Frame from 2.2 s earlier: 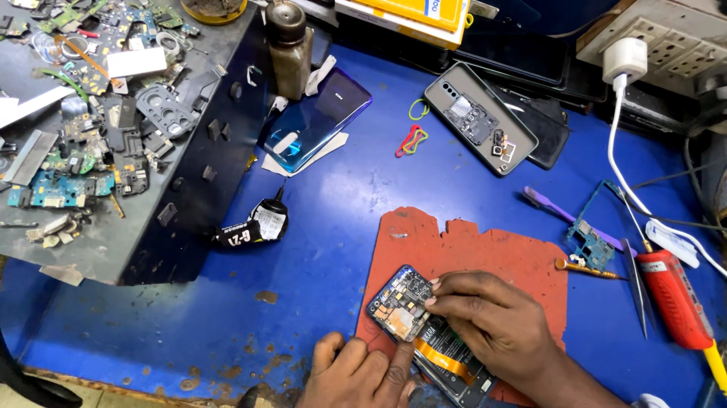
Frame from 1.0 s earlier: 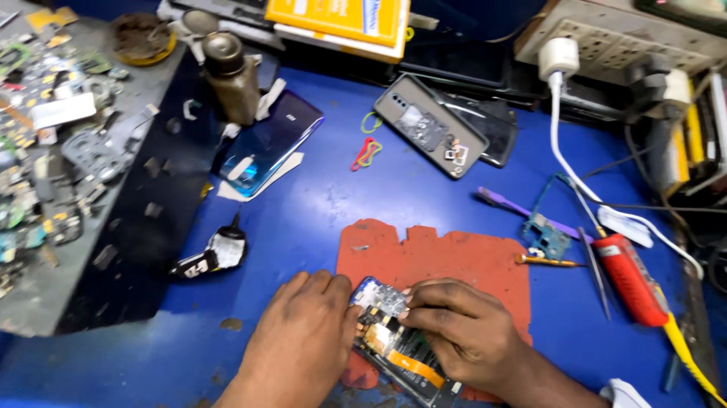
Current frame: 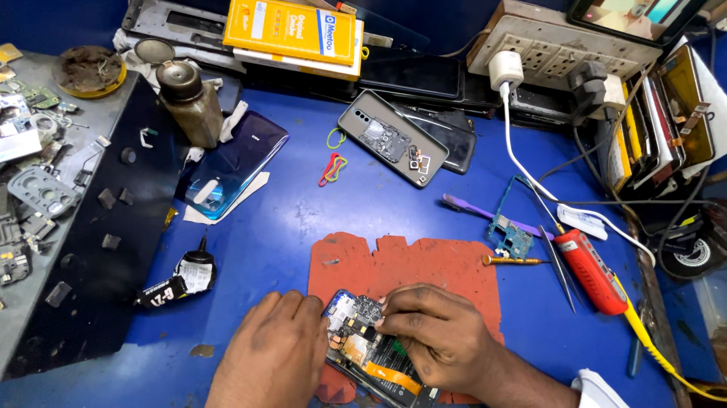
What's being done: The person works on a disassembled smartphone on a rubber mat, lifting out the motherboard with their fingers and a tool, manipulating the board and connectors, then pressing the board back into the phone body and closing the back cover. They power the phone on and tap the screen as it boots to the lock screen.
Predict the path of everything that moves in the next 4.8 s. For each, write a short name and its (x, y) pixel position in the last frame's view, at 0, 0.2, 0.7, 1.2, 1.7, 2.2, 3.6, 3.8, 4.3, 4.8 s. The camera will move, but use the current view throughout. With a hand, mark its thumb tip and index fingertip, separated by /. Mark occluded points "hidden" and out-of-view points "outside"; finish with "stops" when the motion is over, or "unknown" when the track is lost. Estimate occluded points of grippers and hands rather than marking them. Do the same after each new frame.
phone motherboard with copper patch: (356, 325) (351, 328) (343, 328) (343, 326) (342, 326) (341, 326) (365, 315) (373, 313) stops
left hand: (323, 324)/(318, 311) (318, 323)/(316, 317) (314, 318)/(314, 317) (314, 317)/(314, 318) (316, 317)/(314, 318) (315, 318)/(315, 320) (347, 354)/(349, 292) (352, 351)/(359, 290) (355, 352)/(361, 287) (361, 346)/(359, 288)
right hand: (392, 329)/(385, 324) (398, 331)/(383, 323) (380, 338)/(367, 326) (377, 338)/(365, 324) (374, 341)/(365, 325) (376, 338)/(361, 322) (399, 356)/(384, 326) (404, 357)/(391, 327) (405, 348)/(394, 321) (413, 348)/(395, 315)

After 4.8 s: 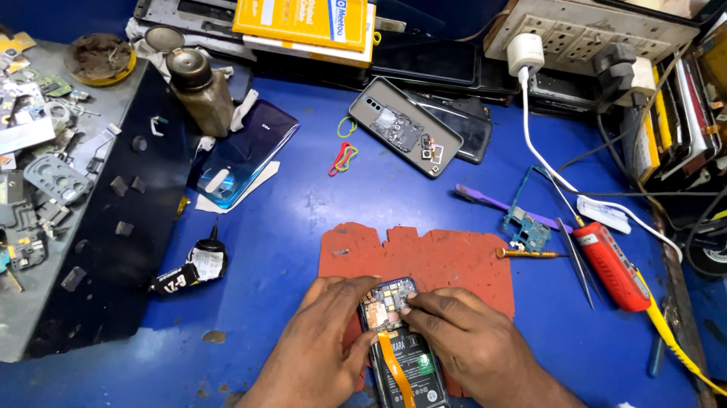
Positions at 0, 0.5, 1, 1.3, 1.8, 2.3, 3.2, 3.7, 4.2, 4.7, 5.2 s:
metal tweezers: (576, 262) (576, 262) (576, 262) (576, 262) (570, 248) (567, 296) (474, 315) (477, 315) (475, 314) (474, 320) (482, 318)
left hand: (374, 338)/(373, 281) (371, 339)/(368, 280) (369, 336)/(369, 297) (367, 337)/(368, 298) (363, 339)/(366, 290) (362, 339)/(368, 294) (367, 336)/(367, 295) (365, 337)/(367, 296) (366, 337)/(367, 296) (366, 338)/(372, 288) (368, 335)/(373, 297)
right hand: (426, 341)/(408, 309) (420, 335)/(411, 311) (418, 336)/(409, 308) (475, 303)/(466, 283) (572, 270)/(579, 247) (574, 300)/(574, 282) (485, 316)/(493, 311) (491, 316)/(498, 310) (486, 316)/(493, 310) (483, 324)/(493, 316) (495, 322)/(505, 314)

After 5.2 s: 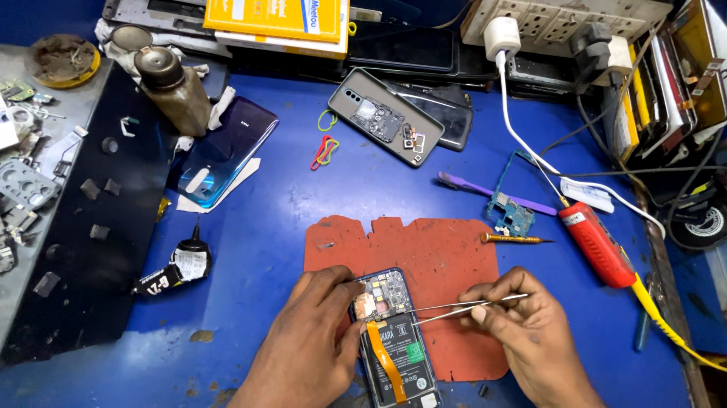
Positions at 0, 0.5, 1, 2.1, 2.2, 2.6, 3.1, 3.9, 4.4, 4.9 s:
opened smartphone with orange ribbon cable: (394, 340) (395, 340) (395, 341) (397, 340) (394, 340) (379, 338) (380, 322) (384, 323) stops
phone motherboard with copper patch: (381, 296) (382, 296) (383, 297) (384, 295) (382, 295) (363, 307) (337, 324) (341, 326) stops
metal tweezers: (468, 306) (438, 323) (437, 329) hidden hidden hidden (520, 360) (372, 378) stops
left hand: (354, 329)/(358, 291) (356, 329)/(360, 292) (357, 328)/(360, 291) (338, 330)/(363, 275) (338, 325)/(364, 270) (331, 356)/(363, 285) (344, 363)/(345, 289) (342, 367)/(345, 291) (342, 366)/(345, 296) (341, 364)/(345, 288)
right hand: (481, 309)/(491, 301) (448, 325)/(460, 316) (450, 329)/(466, 321) (401, 398)/(429, 322) (388, 400)/(420, 319) (417, 390)/(412, 295) (558, 337)/(498, 343) outside/(375, 398) outside/(367, 395) outside/(371, 395)

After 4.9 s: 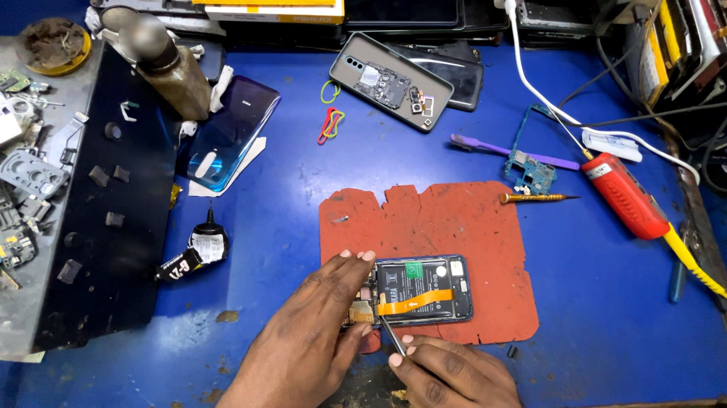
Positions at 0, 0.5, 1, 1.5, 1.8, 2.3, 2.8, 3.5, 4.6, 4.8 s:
phone motherboard with copper patch: (362, 297) (363, 296) (364, 296) (371, 273) (391, 238) (393, 246) stops
metal tweezers: (396, 341) (398, 341) (530, 335) (496, 238) (488, 314) (506, 308) (477, 267) (488, 291) (441, 284) (442, 285)
left hand: (365, 331)/(362, 257) (361, 328)/(361, 257) (367, 322)/(367, 278) (357, 299)/(377, 249) (353, 266)/(371, 217) (380, 291)/(383, 257) (371, 311)/(382, 272) (374, 318)/(385, 280) (369, 318)/(385, 278) (368, 316)/(385, 276)
right hand: (404, 375)/(396, 359) (407, 369)/(400, 357) (500, 322)/(501, 316) (484, 239)/(472, 230) (473, 320)/(461, 290) (481, 314)/(472, 299) (461, 277)/(453, 258) (488, 304)/(494, 286) (467, 299)/(448, 278) (466, 298)/(449, 280)

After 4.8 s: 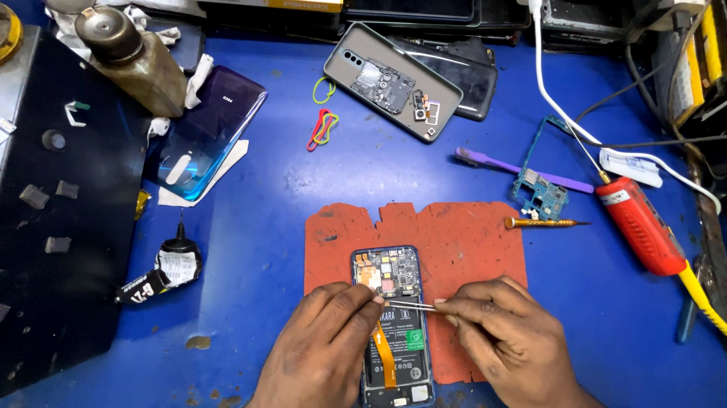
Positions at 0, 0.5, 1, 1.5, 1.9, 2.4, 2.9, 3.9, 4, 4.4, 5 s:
metal tweezers: (437, 308) (462, 310) (456, 306) (462, 306) (462, 306) (475, 298) (448, 323) (439, 298) (441, 299) (507, 245) (502, 252)
left hand: (357, 340)/(378, 300) (358, 340)/(377, 300) (359, 340)/(378, 300) (358, 337)/(383, 287) (361, 338)/(380, 296) (361, 344)/(377, 306) (365, 338)/(380, 296) (363, 328)/(372, 283) (361, 325)/(373, 282) (340, 307)/(352, 258) (341, 308)/(357, 259)
right hand: (462, 324)/(445, 305) (477, 322)/(473, 299) (476, 320)/(466, 298) (476, 319)/(466, 297) (478, 319)/(468, 297) (496, 311)/(484, 282) (456, 319)/(452, 309) (445, 296)/(441, 283) (447, 295)/(442, 281) (508, 257)/(499, 246) (500, 260)/(502, 249)

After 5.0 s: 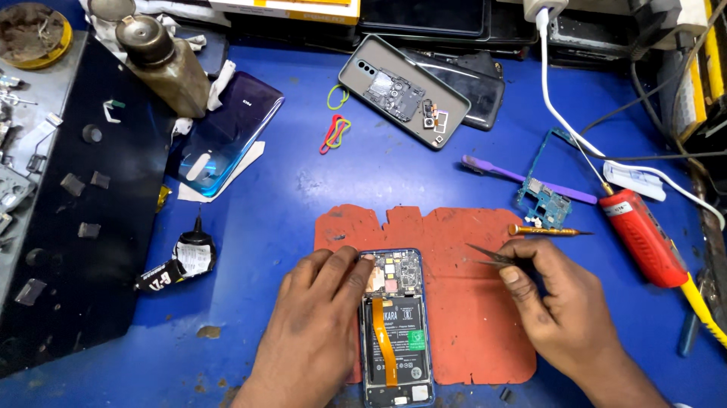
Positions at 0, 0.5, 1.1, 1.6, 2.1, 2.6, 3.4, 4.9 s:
opened smartphone with orange ribbon cable: (395, 329) (395, 327) (395, 314) (428, 305) (425, 308) (424, 313) (426, 315) (429, 311)
phone motherboard with copper patch: (392, 273) (392, 270) (381, 264) (380, 295) (379, 296) (380, 304) (383, 307) (388, 305)
left hand: (346, 309)/(363, 261) (351, 306)/(367, 256) (330, 307)/(349, 259) (341, 353)/(357, 312) (358, 366)/(375, 322) (363, 351)/(375, 302) (370, 354)/(378, 307) (375, 359)/(383, 302)
right hand: (504, 268)/(506, 257) (489, 311)/(491, 278) (388, 368)/(407, 287) (461, 359)/(428, 292) (445, 359)/(441, 296) (443, 362)/(441, 301) (446, 366)/(442, 299) (425, 357)/(402, 337)

